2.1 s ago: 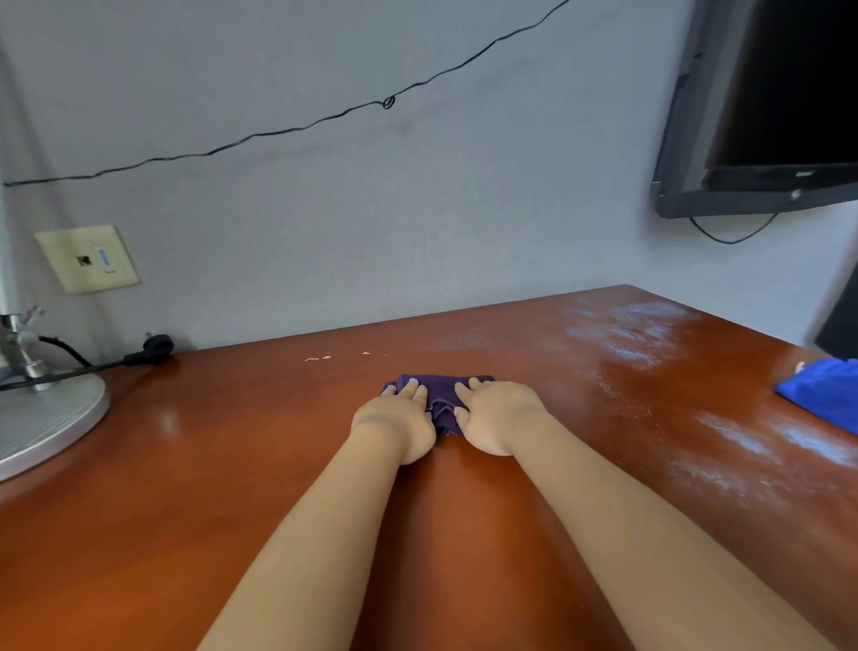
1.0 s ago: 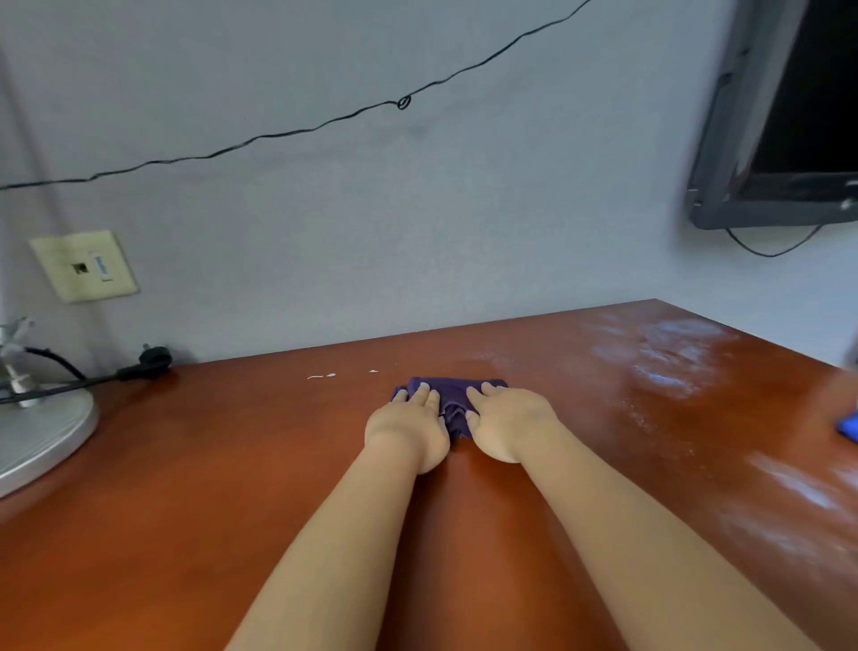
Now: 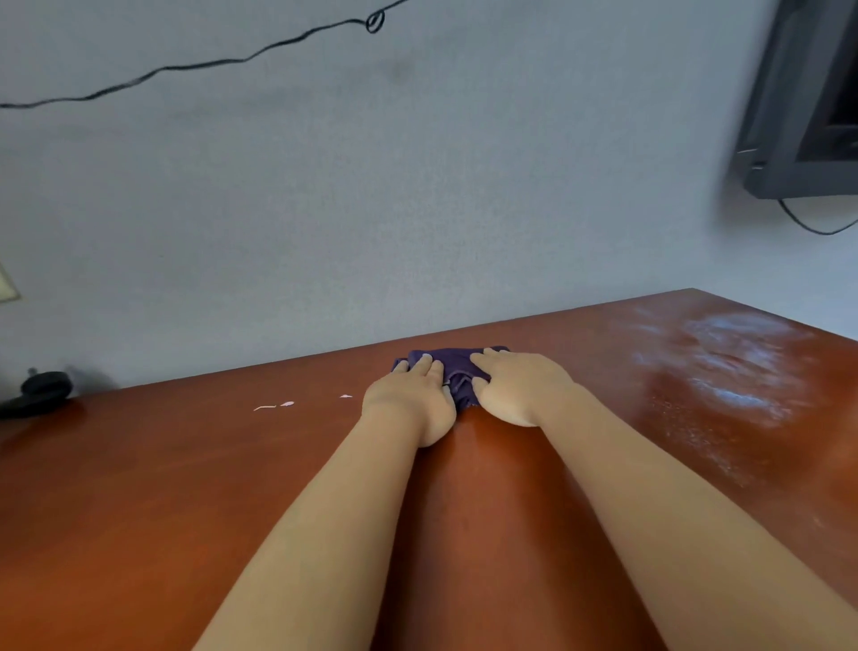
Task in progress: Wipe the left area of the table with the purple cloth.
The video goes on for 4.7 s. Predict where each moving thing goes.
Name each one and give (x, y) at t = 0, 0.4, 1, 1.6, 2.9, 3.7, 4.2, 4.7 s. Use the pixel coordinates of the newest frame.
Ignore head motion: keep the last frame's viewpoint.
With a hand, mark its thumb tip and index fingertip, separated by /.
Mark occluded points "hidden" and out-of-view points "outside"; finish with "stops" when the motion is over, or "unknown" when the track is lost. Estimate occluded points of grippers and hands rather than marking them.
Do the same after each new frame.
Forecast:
purple cloth: (456, 372) (468, 416) (470, 462) (463, 367) (355, 627) (212, 454) (196, 462) (222, 410)
left hand: (445, 380)/(436, 351) (454, 435)/(440, 395) (460, 481)/(445, 430) (453, 374)/(443, 348) outside/(322, 559) (148, 474)/(208, 413) (157, 450)/(179, 448) (204, 408)/(209, 386)
right hand: (475, 369)/(470, 348) (488, 426)/(488, 388) (494, 473)/(490, 420) (479, 367)/(479, 345) outside/(404, 553) (200, 480)/(245, 426) (219, 471)/(248, 490) (224, 428)/(241, 392)

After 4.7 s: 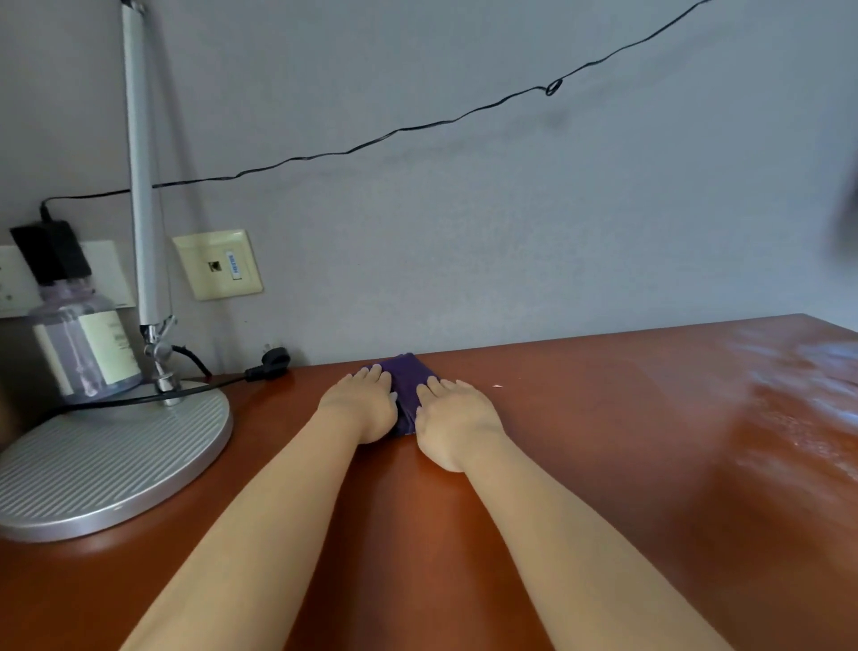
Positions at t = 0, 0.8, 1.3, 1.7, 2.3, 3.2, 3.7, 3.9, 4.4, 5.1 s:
purple cloth: (405, 388) (499, 371) (479, 410) (475, 391) (533, 360) (559, 446) (527, 382) (530, 366) (540, 374) (559, 349)
left hand: (393, 385)/(386, 369) (489, 369)/(480, 357) (467, 416)/(453, 391) (462, 394)/(454, 369) (518, 364)/(515, 344) (538, 456)/(524, 416) (513, 386)/(505, 366) (514, 364)/(514, 345) (535, 390)/(522, 363) (550, 353)/(541, 335)
right hand: (419, 402)/(419, 375) (515, 383)/(520, 377) (505, 432)/(506, 429) (493, 396)/(500, 387) (540, 375)/(543, 390) (593, 483)/(593, 454) (549, 396)/(552, 396) (538, 369)/(552, 393) (570, 397)/(565, 394) (593, 350)/(580, 350)

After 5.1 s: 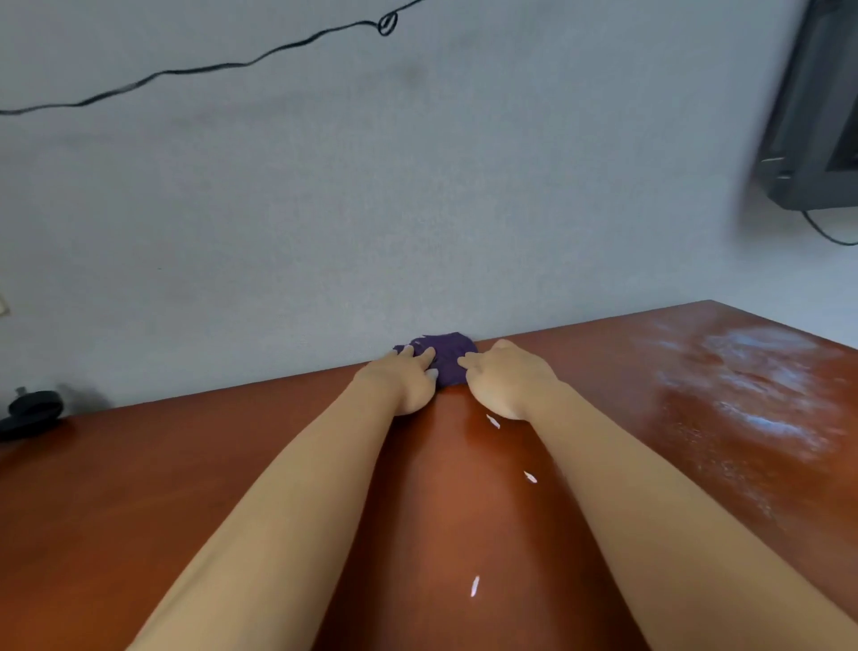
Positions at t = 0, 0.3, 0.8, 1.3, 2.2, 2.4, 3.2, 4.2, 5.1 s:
purple cloth: (444, 360) (462, 369) (485, 373) (489, 358) (516, 580) outside outside outside outside
left hand: (433, 366)/(427, 343) (451, 385)/(446, 360) (475, 388)/(471, 361) (478, 370)/(470, 348) (484, 617)/(487, 547) outside outside outside outside
right hand: (477, 360)/(468, 360) (500, 381)/(493, 381) (522, 388)/(503, 372) (525, 374)/(508, 355) outside/(563, 602) outside outside outside outside

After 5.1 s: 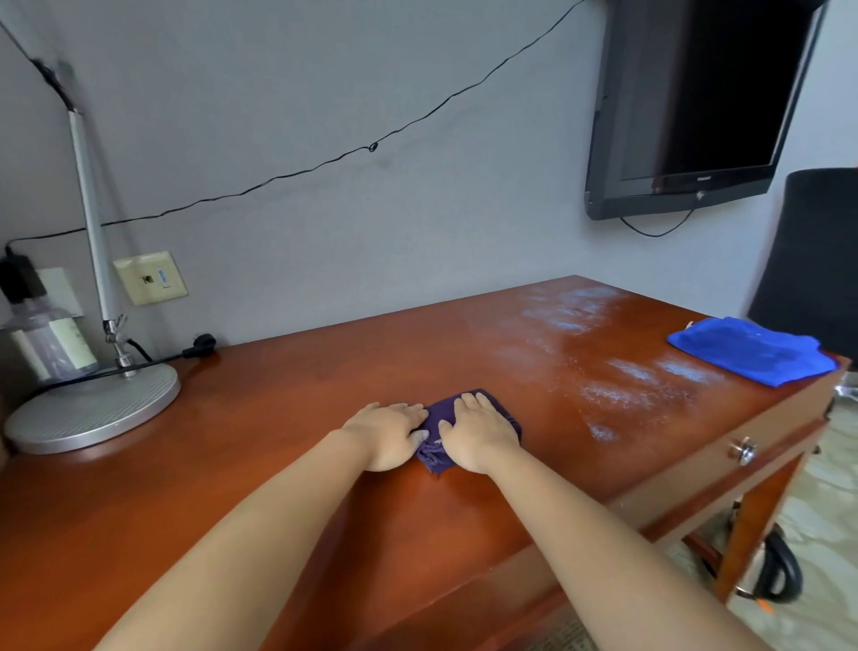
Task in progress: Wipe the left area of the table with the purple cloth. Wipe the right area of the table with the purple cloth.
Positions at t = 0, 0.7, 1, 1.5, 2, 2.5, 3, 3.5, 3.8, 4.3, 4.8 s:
purple cloth: (449, 430) (473, 377) (479, 366) (496, 400) (486, 360) (483, 350) (494, 377) (482, 350) (474, 330) (482, 350) (487, 361)
left hand: (425, 426)/(429, 404) (458, 372)/(457, 356) (462, 363)/(460, 349) (476, 398)/(476, 377) (471, 353)/(468, 339) (468, 346)/(465, 332) (479, 373)/(475, 356) (469, 344)/(467, 331) (462, 325)/(459, 314) (469, 345)/(464, 332) (473, 355)/(469, 340)
right hand: (443, 415)/(459, 392) (471, 368)/(482, 349) (475, 360)/(484, 342) (493, 393)/(505, 369) (483, 354)/(493, 336) (480, 344)/(491, 329) (491, 373)/(502, 352) (480, 343)/(489, 328) (473, 325)/(481, 311) (480, 345)/(489, 327) (483, 354)/(493, 337)

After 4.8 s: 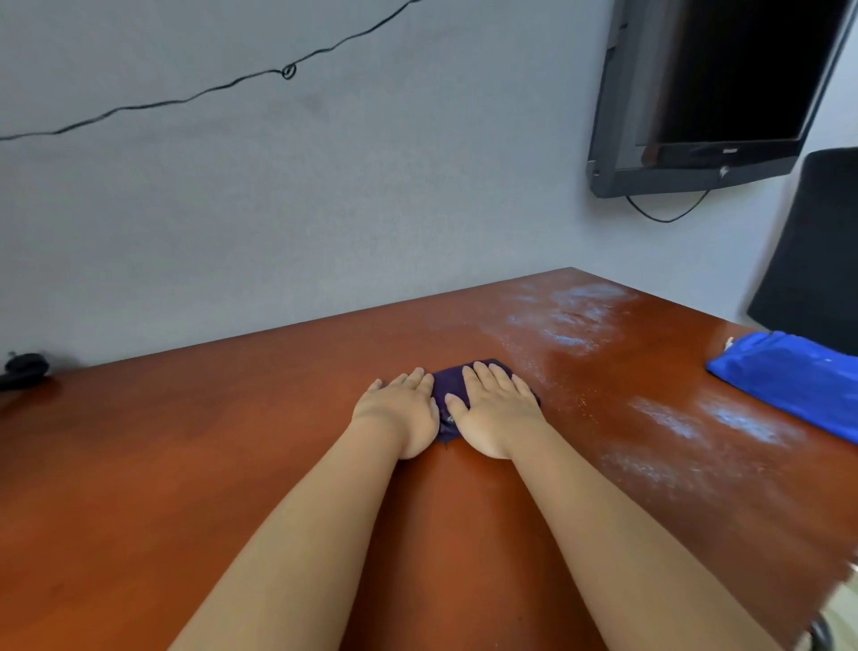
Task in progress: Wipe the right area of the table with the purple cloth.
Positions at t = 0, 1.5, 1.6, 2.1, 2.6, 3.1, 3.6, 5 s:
purple cloth: (456, 399) (467, 451) (471, 478) (502, 620) (549, 560) (592, 641) (620, 634) (643, 517)
left hand: (434, 392)/(430, 366) (438, 456)/(431, 415) (440, 483)/(434, 435) (465, 630)/(476, 535) (530, 567)/(529, 495) outside/(573, 553) outside/(597, 552) (640, 519)/(621, 466)
right hand: (450, 391)/(465, 360) (463, 451)/(482, 409) (468, 477)/(488, 427) (497, 620)/(519, 521) (544, 549)/(556, 473) (590, 630)/(590, 526) (624, 626)/(631, 523) (645, 507)/(655, 451)

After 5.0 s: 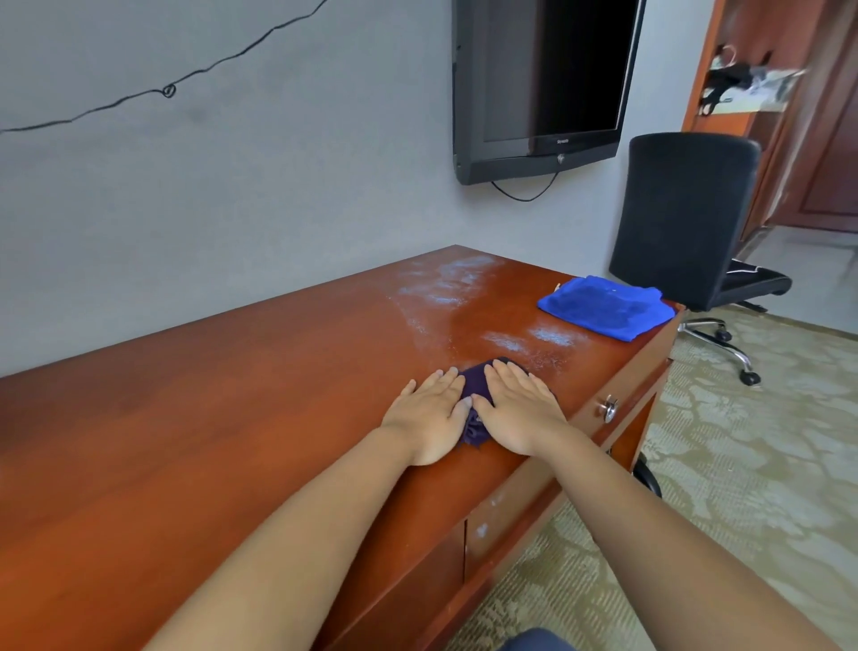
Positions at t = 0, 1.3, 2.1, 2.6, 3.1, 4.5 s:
purple cloth: (476, 400) (489, 383) (470, 395) (450, 348) (460, 391) (481, 340)
left hand: (467, 397)/(463, 372) (466, 360)/(459, 343) (461, 381)/(449, 354) (439, 336)/(431, 318) (447, 378)/(438, 352) (471, 327)/(463, 309)
right hand: (475, 392)/(486, 360) (504, 350)/(489, 339) (478, 377)/(480, 350) (455, 333)/(458, 314) (468, 375)/(473, 349) (487, 326)/(490, 308)

